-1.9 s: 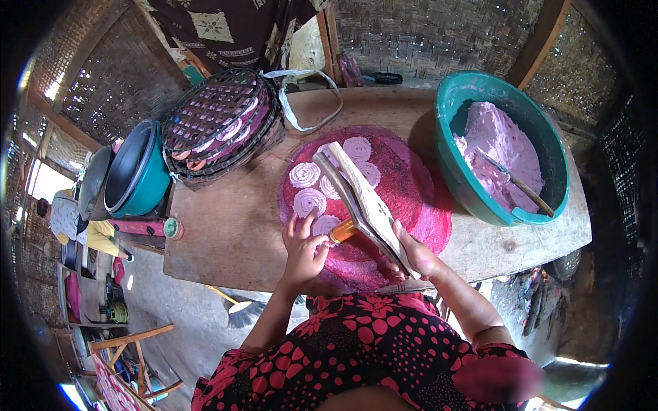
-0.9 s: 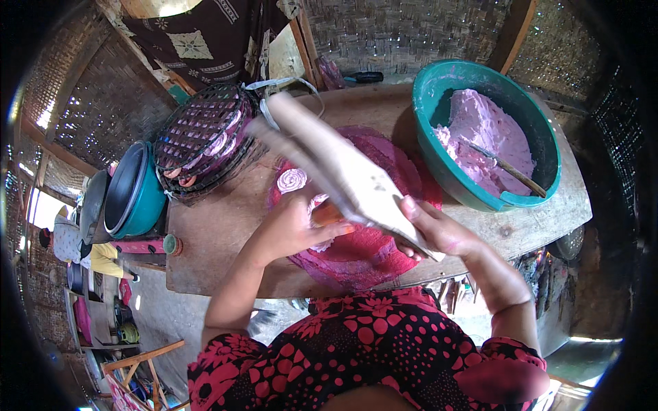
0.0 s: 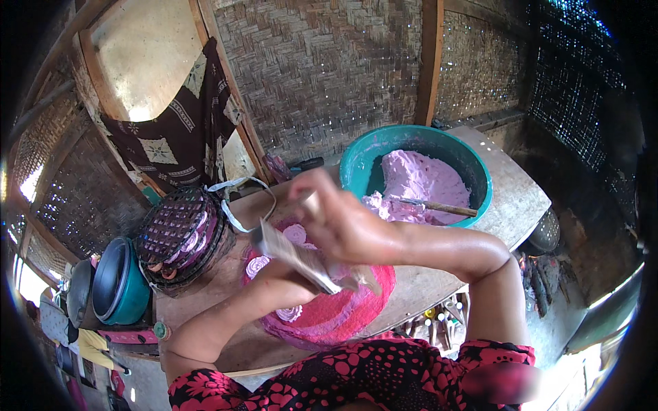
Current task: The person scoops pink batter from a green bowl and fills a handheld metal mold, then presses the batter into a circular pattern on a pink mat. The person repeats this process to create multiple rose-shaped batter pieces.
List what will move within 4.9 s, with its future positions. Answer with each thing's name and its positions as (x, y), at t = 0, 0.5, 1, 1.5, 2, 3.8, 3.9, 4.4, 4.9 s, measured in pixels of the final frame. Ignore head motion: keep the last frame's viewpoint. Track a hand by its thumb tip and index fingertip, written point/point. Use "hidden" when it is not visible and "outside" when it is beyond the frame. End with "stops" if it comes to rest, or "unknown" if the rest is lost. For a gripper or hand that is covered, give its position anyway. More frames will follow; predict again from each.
wooden press mold with brass cylinder: (308, 267) (234, 194) (250, 179) (313, 182) (377, 181) (325, 152) (266, 134) (279, 240) (310, 287)
wooden press plunger with white piston: (334, 241) (336, 151) (278, 208) (250, 195) (303, 166) (262, 180) (305, 197) (383, 234) (342, 265)
wooden-handled spatula knife: (437, 207) (437, 207) (437, 171) (424, 208) (442, 166) (424, 208) (443, 206) stops
left hand: (325, 292)/(334, 270) (252, 180)/(248, 164) (274, 179)/(269, 162) (318, 182)/(308, 169) (387, 165)/(379, 158) (333, 147)/(321, 135) (300, 146)/(290, 143) (291, 240)/(285, 229) (331, 300)/(332, 286)
right hand: (311, 230)/(300, 201) (408, 145)/(396, 151) (445, 178)/(440, 177) (451, 208)/(444, 208) (469, 169)/(457, 168) (434, 210)/(427, 201) (398, 206)/(391, 188) (390, 217)/(361, 204) (355, 327)/(330, 236)

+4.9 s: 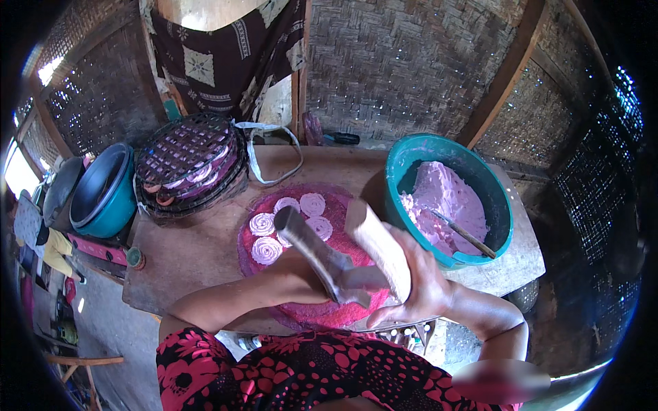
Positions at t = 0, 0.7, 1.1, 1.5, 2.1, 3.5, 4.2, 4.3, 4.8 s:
wooden press mold with brass cylinder: (329, 269) (377, 271) (332, 267) (331, 261) (321, 262) (322, 251) (320, 254) (324, 253) (339, 251)
wooden press plunger with white piston: (386, 262) (422, 228) (359, 244) (355, 242) (344, 243) (350, 241) (346, 245) (350, 244) (367, 242)
left hand: (348, 290)/(350, 275) (327, 159)/(382, 94) (290, 188)/(315, 186) (267, 192)/(292, 190) (249, 183)/(280, 181) (286, 246)/(294, 247) (293, 274)/(295, 272) (296, 283)/(298, 281) (302, 297)/(303, 291)
right hand: (371, 328)/(385, 228) (444, 279)/(359, 299) (389, 267)/(359, 289) (388, 270)/(369, 282) (383, 276)/(365, 285) (373, 281)/(355, 280) (366, 285)/(351, 288) (370, 285)/(354, 285) (383, 287)/(365, 287)

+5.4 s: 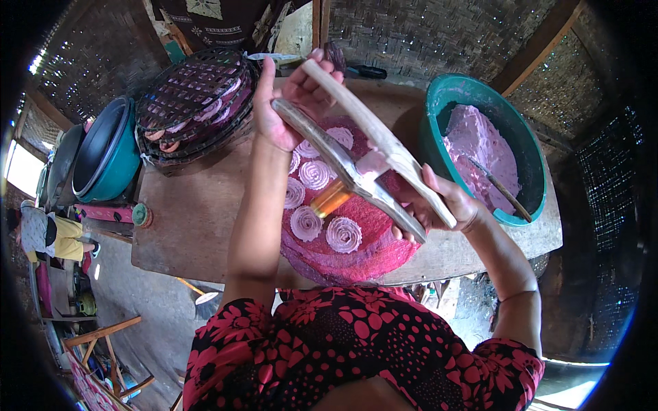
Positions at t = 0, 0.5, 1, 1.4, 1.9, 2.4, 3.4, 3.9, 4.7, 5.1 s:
wooden press mold with brass cylinder: (352, 181) (338, 182) (335, 174) (344, 164) (327, 165) (338, 169) (383, 196) (385, 196) (398, 181) (400, 174)
wooden press plunger with white piston: (389, 152) (345, 157) (344, 147) (353, 142) (345, 147) (354, 152) (400, 178) (399, 179) (416, 172) (423, 166)
left hand: (257, 61)/(316, 54) (264, 117)/(280, 111) (257, 101)/(279, 99) (272, 84)/(291, 88) (289, 150)/(306, 160) (306, 183)/(305, 180) (311, 96)/(342, 112) (316, 110)/(333, 122) (344, 78)/(367, 98) (360, 149)/(373, 164)
right hand: (427, 167)/(386, 203) (376, 165)/(370, 202) (377, 163)/(390, 206) (383, 162)/(391, 202) (373, 168)/(373, 204) (378, 177)/(371, 205) (431, 187)/(414, 227) (426, 185)/(424, 232) (438, 189)/(426, 216) (446, 186)/(423, 205)

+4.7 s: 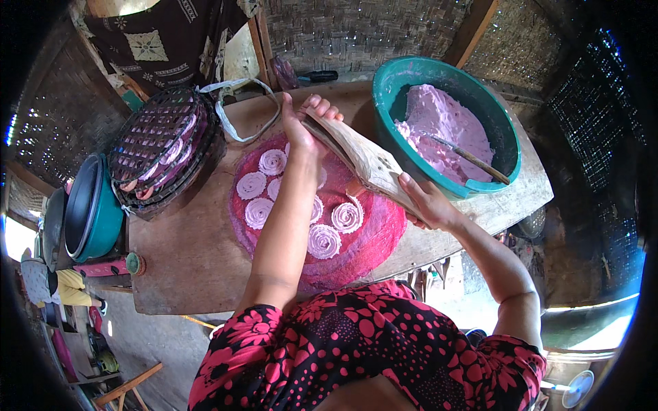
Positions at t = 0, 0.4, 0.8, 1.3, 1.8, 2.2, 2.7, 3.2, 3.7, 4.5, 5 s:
wooden press mold with brass cylinder: (360, 178) (361, 170) (347, 177) (359, 177) (329, 191) (338, 251) (306, 229) (202, 98) (242, 69) (371, 93) (437, 97)
wooden press plunger with white piston: (375, 164) (381, 157) (367, 163) (382, 166) (362, 170) (317, 232) (216, 135) (354, 61) (267, 116) (279, 83) (354, 46)
wooden-handled spatula knife: (471, 158) (471, 158) (471, 158) (471, 158) (471, 158) (471, 158) (471, 158) (471, 158) (467, 118) (484, 163) (517, 115)
left hand: (286, 91)/(311, 106) (320, 155)/(337, 166) (317, 187)/(321, 190) (327, 223)/(327, 220) (338, 216)/(335, 184) (324, 257)/(326, 260) (304, 219)/(302, 193) (216, 82)/(224, 60) (269, 79)/(256, 52) (376, 105)/(372, 80) (460, 113)/(442, 78)
right hand: (402, 176)/(398, 205) (408, 171)/(392, 195) (393, 176)/(378, 203) (407, 182)/(391, 209) (405, 185)/(395, 228) (351, 170)/(348, 177) (235, 217)/(198, 169) (450, 68)/(431, 66) (472, 126)/(467, 126) (497, 166)/(490, 161) (525, 128)/(521, 117)

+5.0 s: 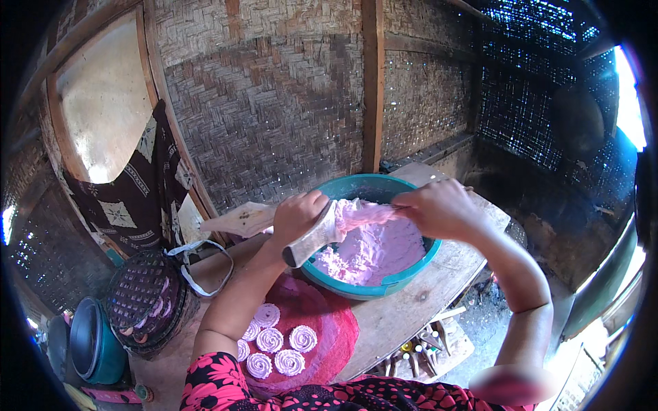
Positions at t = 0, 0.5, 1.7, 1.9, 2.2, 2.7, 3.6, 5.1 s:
wooden press mold with brass cylinder: (322, 231) (266, 214) (260, 199) (196, 207) (212, 278) (243, 340) (296, 336) (324, 318)
wooden press plunger with white piston: (247, 220) (210, 259) (265, 267) (280, 269) (316, 304) (301, 300) (323, 310) (357, 297)
wooden-handled spatula knife: (386, 213) (354, 235) (377, 256) (390, 259) stops
left hand: (346, 233)/(321, 214) (289, 218)/(281, 206) (271, 196)/(264, 185) (213, 215)/(209, 217) (231, 271)/(232, 266) (267, 337)/(259, 326) (249, 370)/(255, 345) (232, 266)/(233, 234)
right hand: (407, 212)/(401, 204) (394, 240)/(379, 222) (379, 260)/(383, 253) (325, 261)/(306, 252) (332, 279)/(289, 292) (295, 323)/(286, 271) (357, 365)/(313, 374) (389, 333)/(321, 352)

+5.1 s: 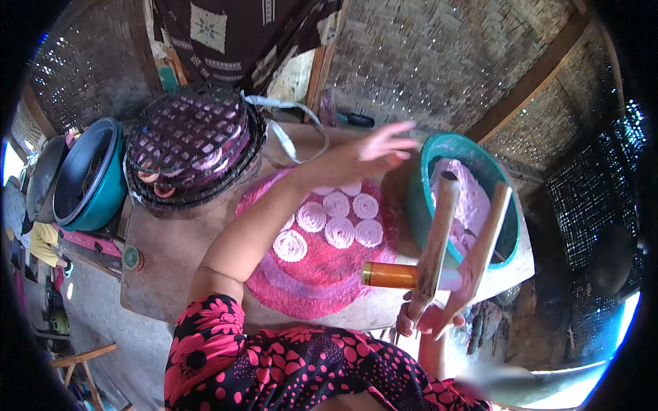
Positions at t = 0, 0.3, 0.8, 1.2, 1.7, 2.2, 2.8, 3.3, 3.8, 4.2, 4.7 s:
wooden press mold with brass cylinder: (429, 267) (408, 258) (334, 240) (332, 242) (349, 246) (373, 230) (363, 225) (379, 227) (379, 236) (366, 238) (369, 237)
wooden press plunger with white piston: (473, 267) (448, 231) (355, 224) (355, 224) (371, 229) (400, 220) (389, 217) (405, 222) (405, 223) (381, 223) (385, 221)
left hand: (382, 164)/(382, 125) (424, 126)/(446, 117) (276, 165)/(299, 167) (270, 156)/(292, 159) (281, 154)/(306, 160) (333, 197)/(337, 210) (309, 231)/(315, 233) (317, 268)/(308, 244) (328, 128)/(366, 142) (312, 156)/(333, 164) (311, 146)/(337, 157)
right hand: (471, 311)/(412, 301) (459, 262)/(382, 285) (377, 237)/(365, 257) (380, 235)/(367, 263) (396, 245)/(383, 269) (420, 245)/(394, 257) (404, 244)/(379, 257) (422, 252)/(392, 261) (426, 235)/(396, 266) (403, 233)/(392, 267) (411, 234)/(402, 272)

